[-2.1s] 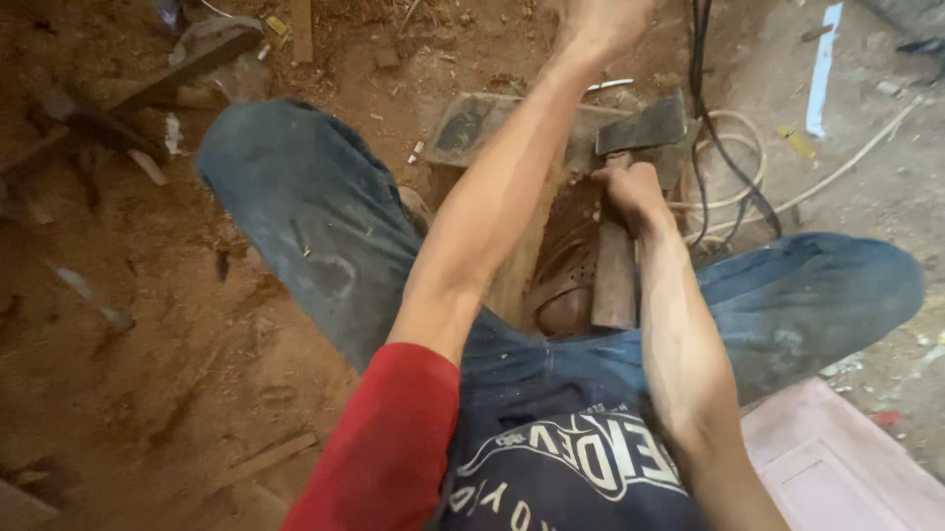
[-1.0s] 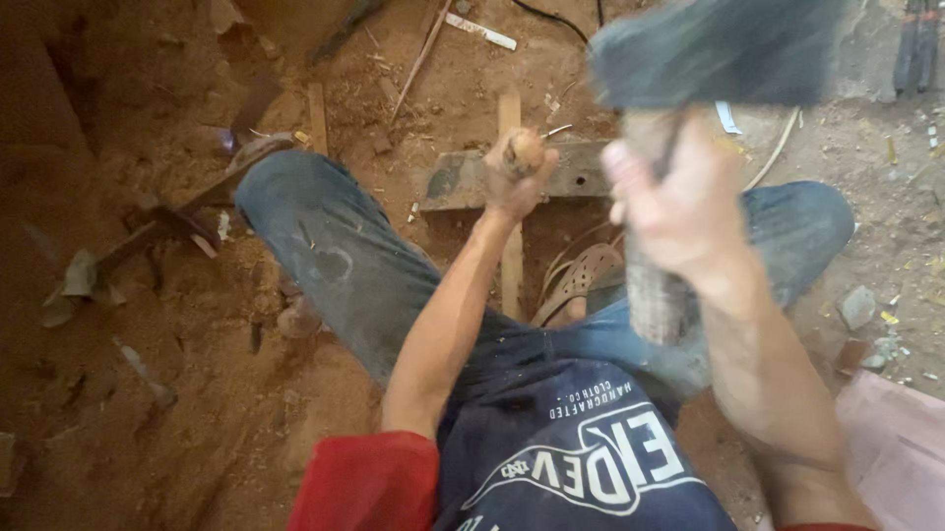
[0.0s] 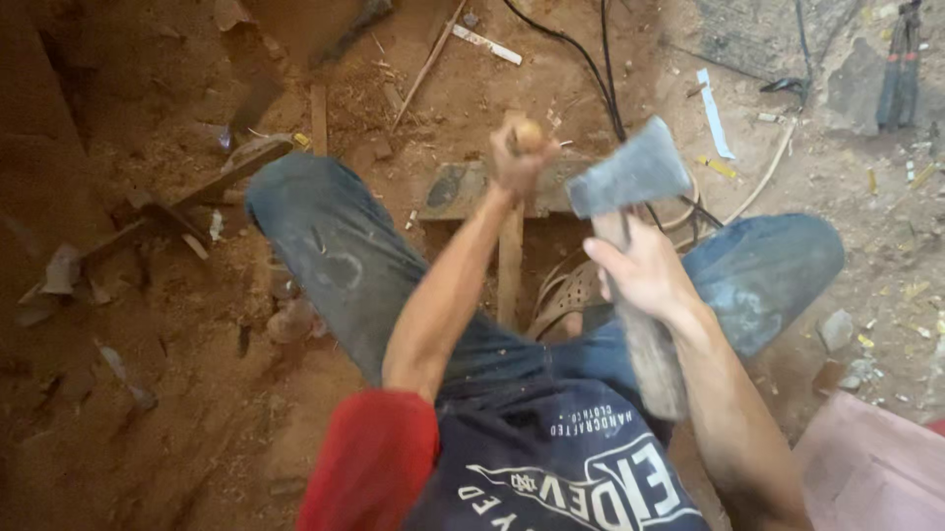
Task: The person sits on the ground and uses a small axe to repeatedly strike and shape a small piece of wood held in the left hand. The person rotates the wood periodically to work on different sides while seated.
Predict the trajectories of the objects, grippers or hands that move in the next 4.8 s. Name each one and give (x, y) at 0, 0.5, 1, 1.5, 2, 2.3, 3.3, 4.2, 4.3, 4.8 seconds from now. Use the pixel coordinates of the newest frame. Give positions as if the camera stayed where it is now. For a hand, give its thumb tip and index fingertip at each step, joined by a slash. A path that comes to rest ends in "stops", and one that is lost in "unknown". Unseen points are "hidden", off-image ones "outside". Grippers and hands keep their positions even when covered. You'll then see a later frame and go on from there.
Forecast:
small axe with wooden handle: (620, 248) (651, 237) (645, 196) (563, 213) (584, 204) (625, 163) (573, 133) (581, 95) (559, 119) (606, 62)
chisel with greenish handle: (524, 140) (523, 98) (528, 112) (516, 177) (532, 170) (527, 129) (535, 126) (524, 91) (524, 101) (524, 140)
left hand: (563, 141)/(544, 138) (567, 76)/(544, 71) (558, 105)/(539, 95) (561, 147)/(547, 118) (567, 162)/(554, 126) (554, 124)/(538, 113) (549, 114)/(530, 103) (543, 100)/(531, 95) (536, 99)/(523, 83) (547, 87)/(534, 83)
right hand: (590, 250)/(601, 255) (623, 227)/(628, 229) (609, 191)/(615, 182) (542, 209)/(539, 191) (551, 198)/(566, 176) (587, 149)/(603, 143) (540, 131)/(561, 116) (540, 69)/(568, 60) (525, 115)/(546, 105) (570, 52)/(578, 43)

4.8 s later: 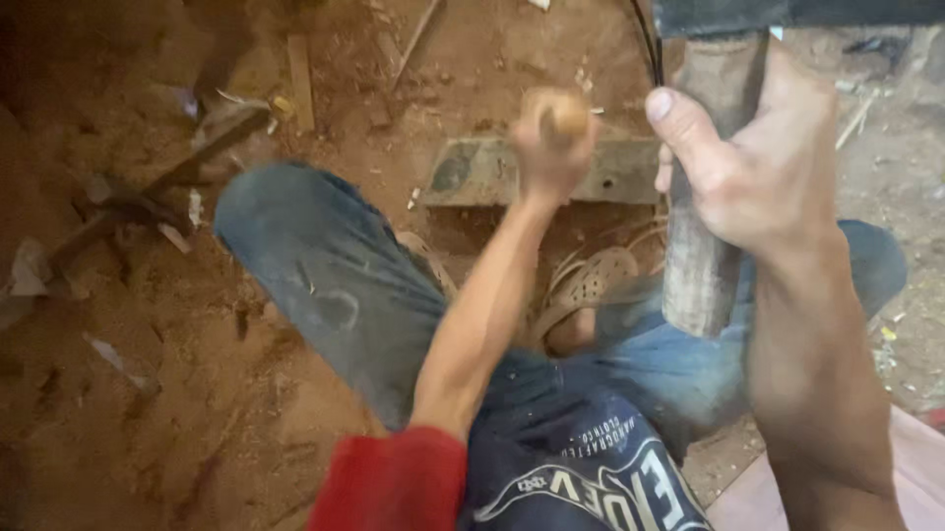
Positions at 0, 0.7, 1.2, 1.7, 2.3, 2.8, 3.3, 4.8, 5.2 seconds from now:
small axe with wooden handle: (721, 111) (668, 159) (724, 111) (645, 119) (613, 203) (613, 206) (635, 180) (655, 87) (655, 87)
chisel with greenish handle: (561, 124) (564, 69) (565, 79) (560, 98) (481, 58) (417, 25) (410, 87) stops
chisel with frayed wooden handle: outside outside outside outside outside outside outside outside (389, 15)
wooden strip with a slot: (534, 258) (534, 258) (534, 258) (534, 258) (534, 258) (534, 258) (542, 225) (554, 238) (527, 226)
left hand: (600, 62)/(583, 55) (592, 77)/(579, 76) (600, 70)/(577, 55) (585, 104)/(572, 84) (585, 46)/(559, 38) (520, 28)/outside (563, 245)/(534, 200) (536, 217)/(523, 200) (523, 187)/(512, 170)
right hand: (670, 91)/(681, 71) (642, 154)/(660, 142) (668, 90)/(682, 75) (598, 122)/(626, 110) (596, 196)/(604, 206) (596, 188)/(604, 201) (616, 173)/(633, 161) (395, 31)/outside (403, 51)/(404, 39)

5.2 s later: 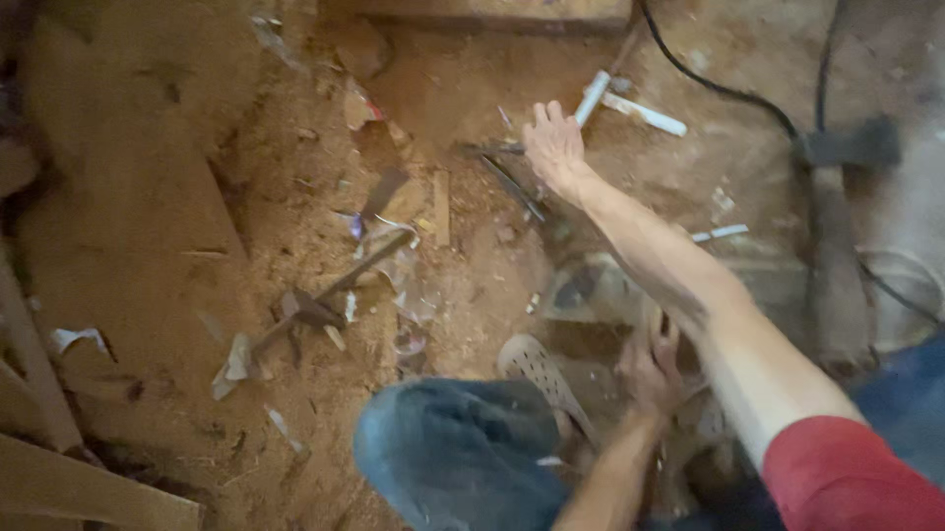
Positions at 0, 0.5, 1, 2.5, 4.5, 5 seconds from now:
small axe with wooden handle: (831, 221) (831, 221) (882, 227) (899, 500) outside outside
chisel with frayed wooden handle: (524, 149) (869, 411) outside outside hidden (898, 501)
wooden strip with a slot: (660, 347) (691, 366) (677, 381) stops
left hand: (666, 335)/(653, 305) (688, 325)/(671, 305) (709, 327)/(683, 335) (850, 397)/(825, 345) unknown
right hand: (528, 147)/(530, 134) (828, 347)/(814, 339) (889, 277)/outside outside/(913, 495) outside (883, 529)/outside

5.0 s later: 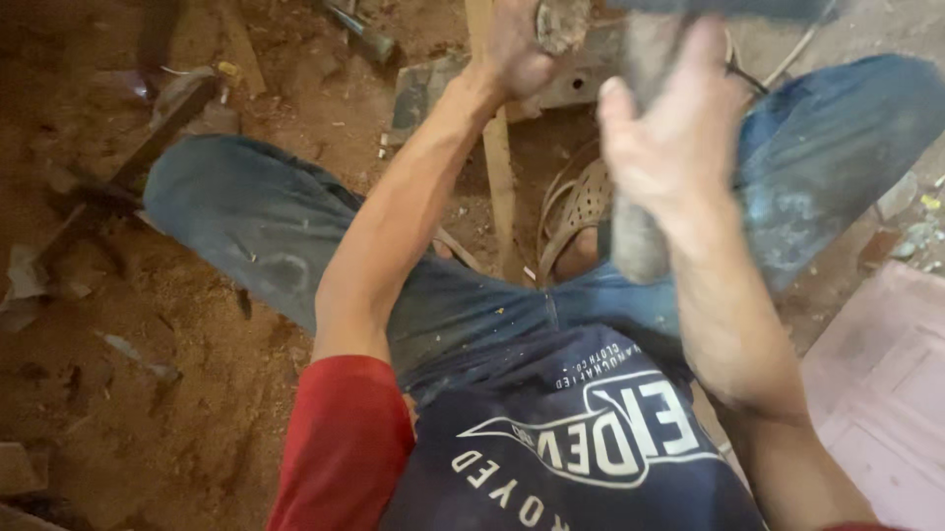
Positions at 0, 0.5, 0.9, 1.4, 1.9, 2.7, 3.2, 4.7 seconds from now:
small axe with wooden handle: (657, 66) (638, 103) (661, 107) (618, 97) (589, 118) (615, 77) (582, 82) (560, 104)
chisel with frayed wooden handle: (560, 27) (533, 5) (553, 9) (557, 17) (547, 17) (533, 16) (522, 22) hidden
left hand: (574, 60)/(565, 6) (567, 27)/(559, 12) (584, 37)/(574, 6) (586, 38)/(588, 14) (555, 46)/outside (556, 62)/(549, 25) (543, 37)/(559, 14) (538, 46)/(533, 11)
right hand: (598, 105)/(652, 8) (602, 122)/(640, 51) (617, 125)/(644, 51) (591, 108)/(630, 36) (575, 121)/(606, 28) (570, 101)/(599, 60) (567, 99)/(591, 50) (541, 108)/(556, 28)

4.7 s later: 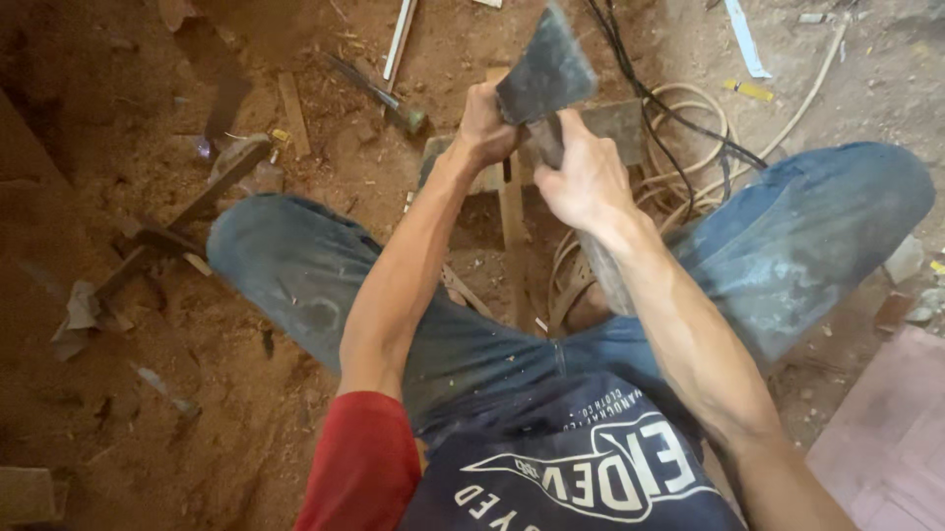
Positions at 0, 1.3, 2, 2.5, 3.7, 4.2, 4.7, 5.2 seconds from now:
small axe with wooden handle: (561, 159) (655, 162) (589, 187) (573, 193) (616, 144) (658, 147) (650, 152) (665, 158)
chisel with frayed wooden handle: hidden (553, 88) (538, 125) (530, 145) (530, 94) (512, 69) (544, 84) (561, 89)
left hand: (545, 108)/(541, 79) (587, 115)/(564, 66) (573, 120)/(572, 91) (556, 129)/(565, 93) (557, 103)/(538, 64) (547, 82)/(535, 61) (573, 93)/(558, 71) (574, 116)/(568, 83)
right hand: (544, 162)/(559, 95) (614, 177)/(632, 134) (567, 182)/(594, 119) (554, 193)/(573, 127) (587, 157)/(607, 114) (618, 168)/(633, 130) (611, 170)/(626, 131) (611, 174)/(625, 137)

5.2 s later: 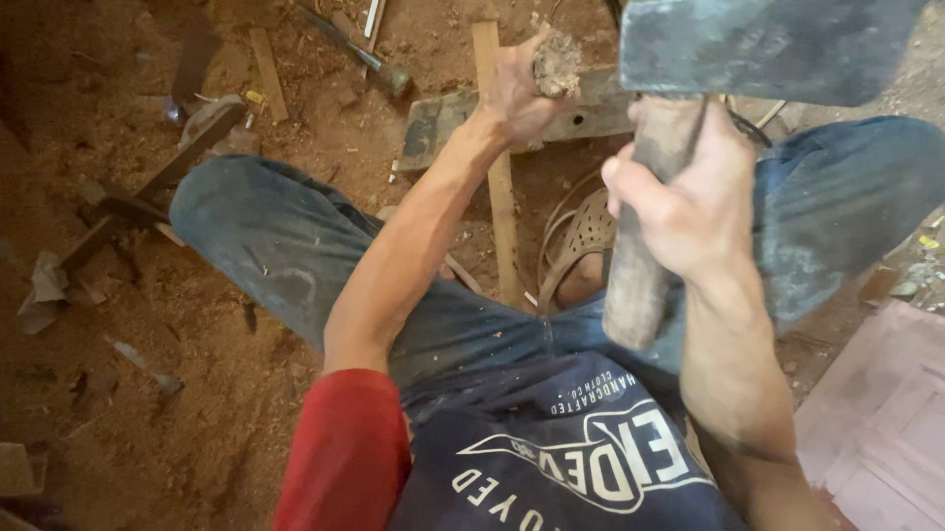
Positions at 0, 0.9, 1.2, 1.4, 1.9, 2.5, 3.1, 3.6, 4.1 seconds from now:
small axe with wooden handle: (667, 148) (615, 142) (576, 171) (599, 180) (616, 183) (566, 197) (599, 180) (598, 199) (608, 186)
chisel with frayed wooden handle: (557, 66) (536, 86) (519, 58) (542, 93) (544, 84) (511, 137) (529, 127) (545, 101) (530, 84)
left hand: (571, 96)/(565, 60) (556, 111)/(561, 84) (541, 83)/(541, 57) (542, 81)/(546, 53) (569, 99)/(558, 58) (554, 128)/(556, 87) (558, 152)/(550, 117) (562, 93)/(558, 66) (562, 96)/(551, 75)
right hand: (609, 163)/(625, 122) (581, 172)/(610, 134) (553, 187)/(572, 145) (568, 196)/(577, 148) (576, 203)/(587, 169) (540, 201)/(567, 140) (564, 198)/(594, 150) (571, 217)/(585, 161) (569, 203)/(587, 157)

